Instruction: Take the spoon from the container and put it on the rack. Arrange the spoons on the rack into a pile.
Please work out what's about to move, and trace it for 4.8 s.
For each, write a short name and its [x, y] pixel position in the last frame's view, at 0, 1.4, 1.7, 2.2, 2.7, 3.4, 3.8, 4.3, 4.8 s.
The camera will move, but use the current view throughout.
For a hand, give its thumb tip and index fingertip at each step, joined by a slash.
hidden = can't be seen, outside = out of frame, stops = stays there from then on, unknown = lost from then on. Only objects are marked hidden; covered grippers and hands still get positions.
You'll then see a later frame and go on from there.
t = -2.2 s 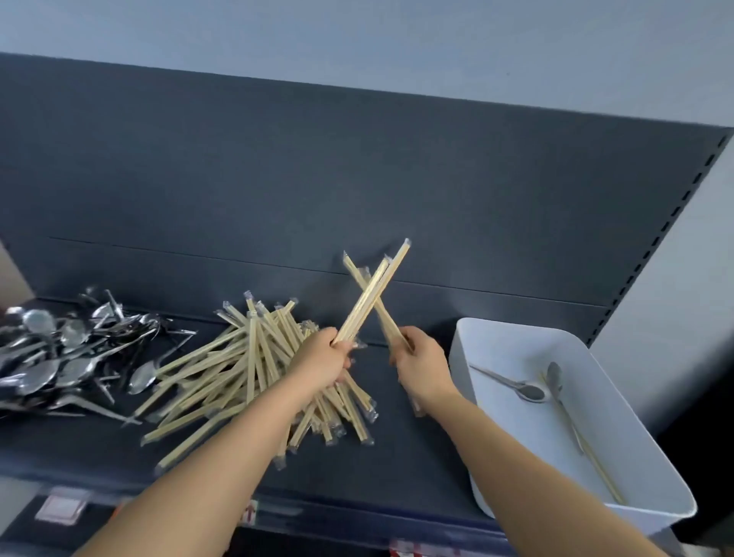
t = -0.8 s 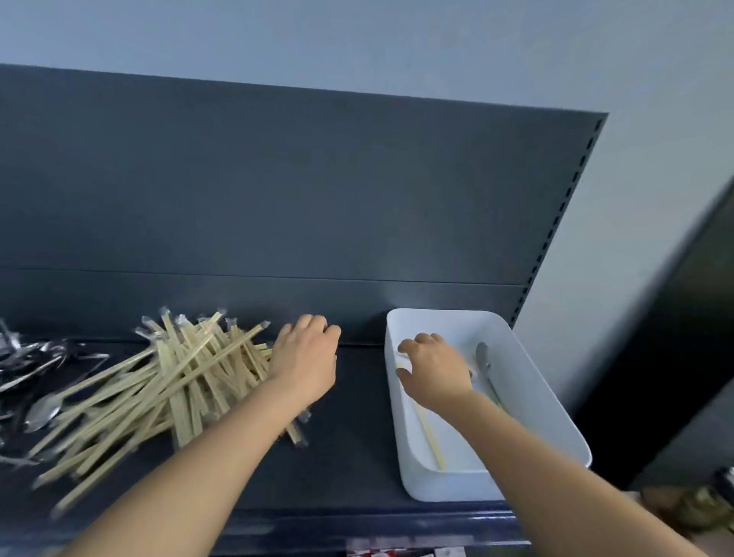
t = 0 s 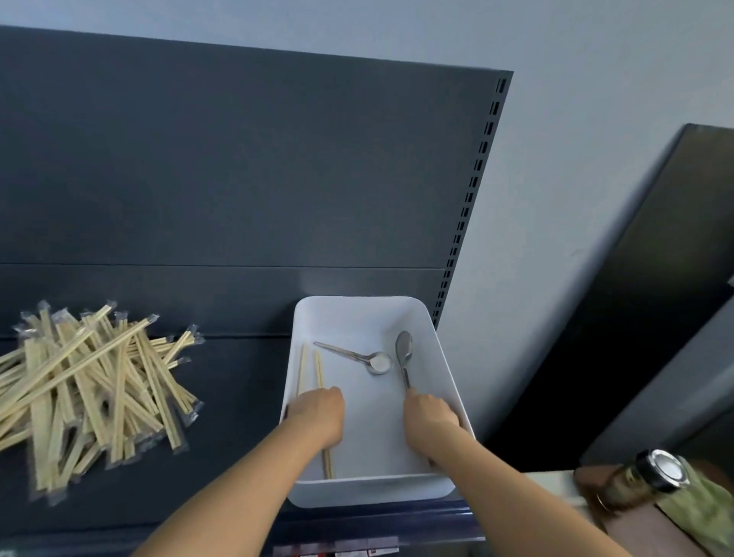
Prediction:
two packs of wrapped chopsticks: [313, 396] [283, 341] [166, 348] [25, 355] [44, 351] [45, 360] stops
single pack of wrapped chopsticks: [421, 425] [306, 325] [172, 343] [62, 369] [71, 384] hidden hidden hidden hidden
metal spoon: [405, 363] [405, 363] [405, 363] [405, 363] [405, 363] [405, 363] [405, 363] [405, 363] [393, 353]
left hand: [325, 422]/[329, 403] [280, 372]/[282, 372] [171, 391]/[162, 393] [12, 385]/[2, 355] outside/[36, 355] [118, 380]/[141, 352] [280, 367]/[290, 358] [349, 370]/[361, 359] [347, 360]/[359, 352]
right hand: [420, 417]/[416, 400] [314, 371]/[299, 377] [202, 390]/[177, 384] [61, 367]/[61, 353] [73, 384]/[75, 355] [207, 380]/[213, 356] [368, 389]/[371, 367] [402, 396]/[402, 385] [401, 374]/[397, 358]

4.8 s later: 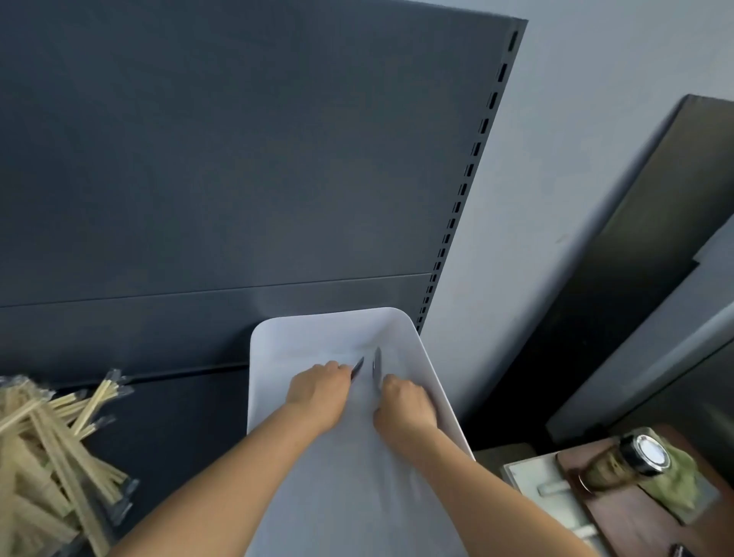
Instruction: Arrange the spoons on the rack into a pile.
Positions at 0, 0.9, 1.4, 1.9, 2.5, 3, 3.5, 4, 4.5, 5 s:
metal spoon: [347, 374] [14, 500] outside outside outside outside outside outside outside hidden
metal spoon: [377, 377] [19, 503] outside outside outside outside outside outside outside hidden
left hand: [323, 391]/[337, 377] [48, 519]/[63, 528] outside outside outside outside outside outside outside outside
right hand: [389, 402]/[381, 380] [92, 512]/[77, 545] outside outside outside outside outside outside outside outside

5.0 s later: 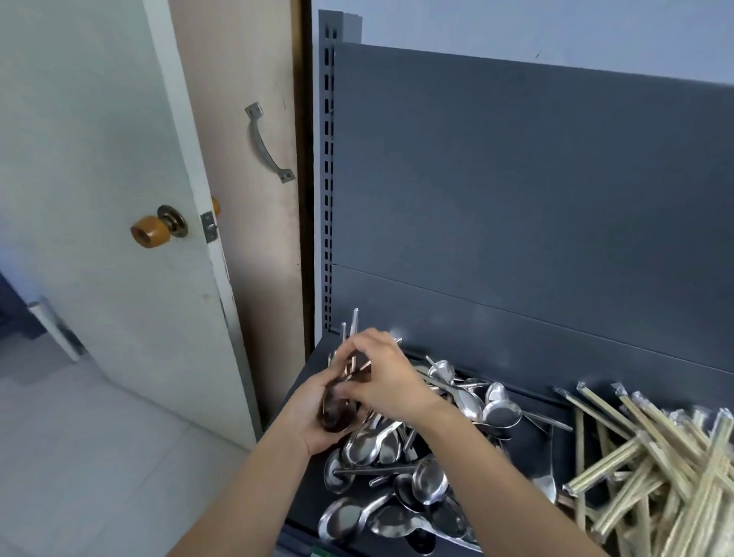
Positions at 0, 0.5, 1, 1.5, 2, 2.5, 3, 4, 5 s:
metal spoon: [351, 381] [300, 383] hidden hidden hidden hidden hidden hidden hidden
stack of metal spoons: [342, 385] [294, 386] [279, 385] [297, 386] [311, 371] [330, 348] [331, 350] [319, 391] [399, 401]
metal spoon: hidden [337, 380] [331, 382] [347, 327] [410, 300] [387, 342] [363, 340] hidden hidden
metal spoon: hidden hidden hidden [353, 368] [373, 328] [337, 335] hidden hidden hidden
metal spoon: hidden hidden hidden hidden hidden hidden hidden [399, 401] [462, 392]
left hand: [351, 356]/[367, 369] [308, 378]/[314, 371] [291, 373]/[295, 375] [310, 377]/[313, 380] [323, 360]/[327, 362] [341, 342]/[347, 324] [339, 331]/[351, 338] [331, 377]/[333, 378] [417, 395]/[422, 391]
right hand: [336, 386]/[334, 368] [346, 369]/[334, 351] [346, 379]/[330, 370] [355, 335]/[354, 329] [404, 315]/[410, 322] [372, 347]/[383, 355] [346, 336]/[374, 365] [400, 433]/[380, 422] [473, 391]/[476, 384]

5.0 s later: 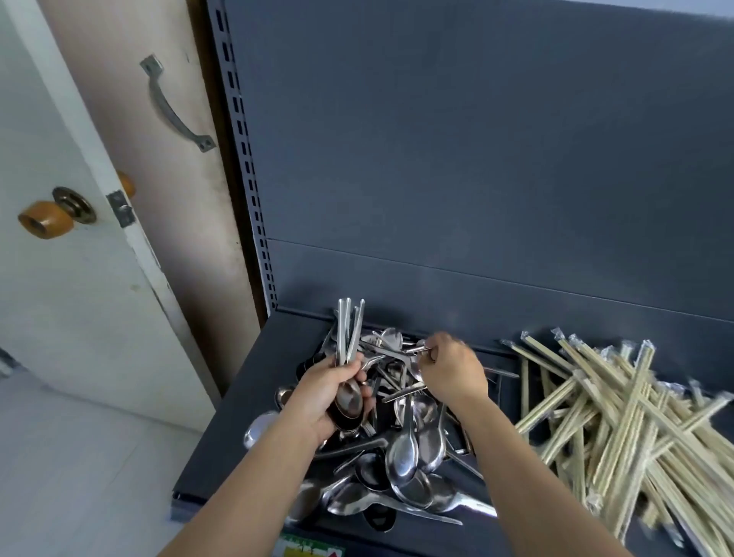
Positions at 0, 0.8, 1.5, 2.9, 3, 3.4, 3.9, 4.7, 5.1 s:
stack of metal spoons: [347, 373] [351, 357] [359, 374] [365, 387] [361, 385] [350, 379] [351, 377] [358, 380] [367, 383]
metal spoon: [413, 356] [386, 313] hidden hidden hidden hidden hidden hidden hidden
metal spoon: hidden hidden [430, 378] [368, 376] hidden hidden hidden hidden hidden
metal spoon: hidden hidden hidden hidden hidden [399, 371] [431, 333] [378, 374] hidden
metal spoon: hidden hidden hidden hidden hidden hidden [469, 343] [435, 370] [372, 383]
left hand: [365, 365]/[370, 361] [371, 336]/[368, 341] [375, 358]/[371, 370] [393, 379]/[394, 385] [381, 365]/[387, 375] [365, 365]/[372, 369] [369, 367]/[374, 369] [381, 372]/[389, 380] [375, 346]/[397, 361]
right hand: [423, 354]/[426, 346] [401, 327]/[396, 323] [396, 394]/[418, 421] [413, 334]/[420, 366] [400, 375]/[416, 401] [419, 383]/[420, 390] [472, 341]/[467, 348] [414, 341]/[418, 345] [360, 336]/[370, 346]

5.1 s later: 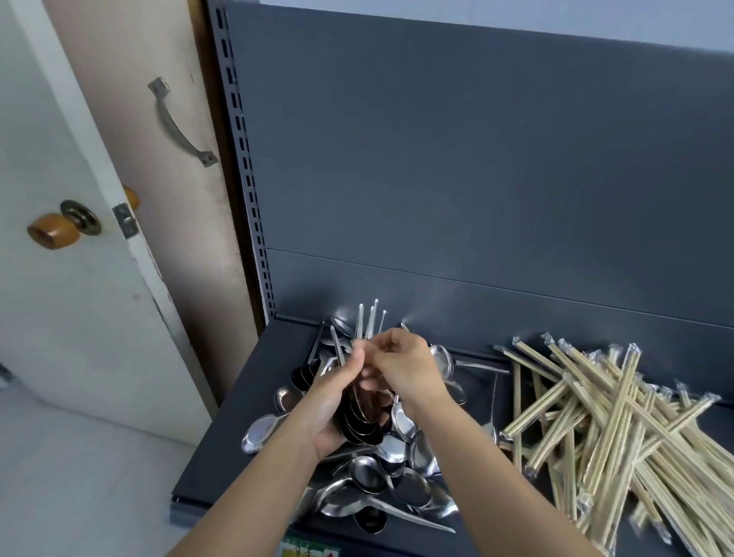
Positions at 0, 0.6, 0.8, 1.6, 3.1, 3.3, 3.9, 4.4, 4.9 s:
stack of metal spoons: [362, 385] [250, 390] [236, 394] [300, 408] [236, 392] [249, 393] [276, 380] [290, 367] [306, 374]
metal spoon: hidden [312, 422] [316, 417] [321, 373] [240, 382] hidden hidden hidden hidden
metal spoon: hidden hidden hidden hidden [317, 365] [325, 343] [362, 288] [356, 333] [367, 358]
metal spoon: hidden hidden hidden hidden hidden hidden [326, 335] [297, 336] [318, 348]
left hand: [370, 349]/[391, 364] [269, 374]/[270, 377] [254, 378]/[254, 380] [308, 373]/[330, 383] [254, 388]/[255, 378] [263, 387]/[265, 377] [286, 360]/[290, 363] [300, 345]/[304, 344] [317, 382]/[322, 362]
right hand: [355, 340]/[365, 350] [311, 442]/[306, 440] [323, 459]/[320, 444] [314, 316]/[288, 314] [322, 374]/[319, 366] [327, 357]/[327, 358] [352, 292]/[362, 310] [348, 326]/[355, 335] [360, 347]/[375, 352]

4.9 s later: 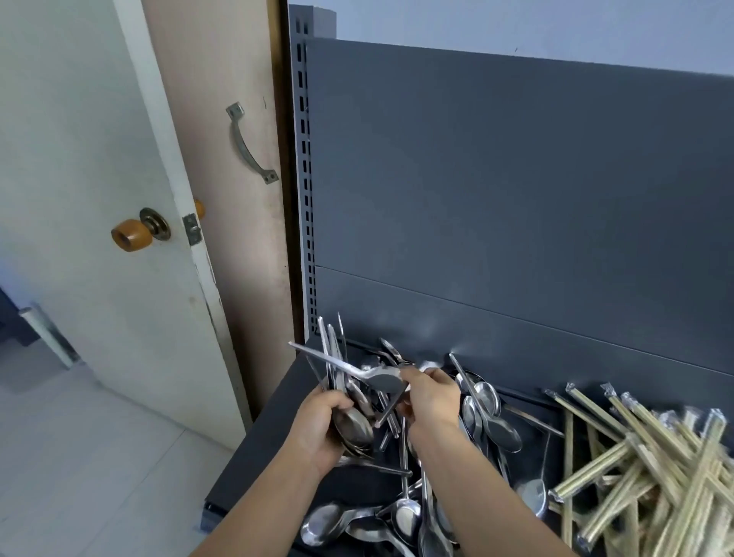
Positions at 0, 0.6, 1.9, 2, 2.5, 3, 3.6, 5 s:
stack of metal spoons: [344, 396] [332, 388] [283, 389] [286, 386] [266, 407] [298, 416] [332, 418] [357, 387]
metal spoon: [407, 388] [372, 362] [292, 386] hidden hidden hidden hidden hidden
metal spoon: [358, 371] [325, 379] hidden hidden hidden hidden hidden hidden
metal spoon: [358, 462] [358, 462] [358, 462] [358, 462] [332, 404] [309, 397] hidden hidden
left hand: [354, 407]/[361, 387] [348, 376]/[348, 371] [302, 357]/[308, 371] [309, 370]/[304, 375] [283, 382]/[284, 386] [317, 392]/[324, 398] [356, 415]/[362, 398] [373, 362]/[377, 405]
right hand: [400, 375]/[417, 383] [373, 376]/[364, 375] [304, 390]/[296, 393] [311, 385]/[310, 405] [338, 399]/[332, 394] [315, 391]/[321, 347] [306, 364]/[309, 366] [346, 334]/[350, 361]

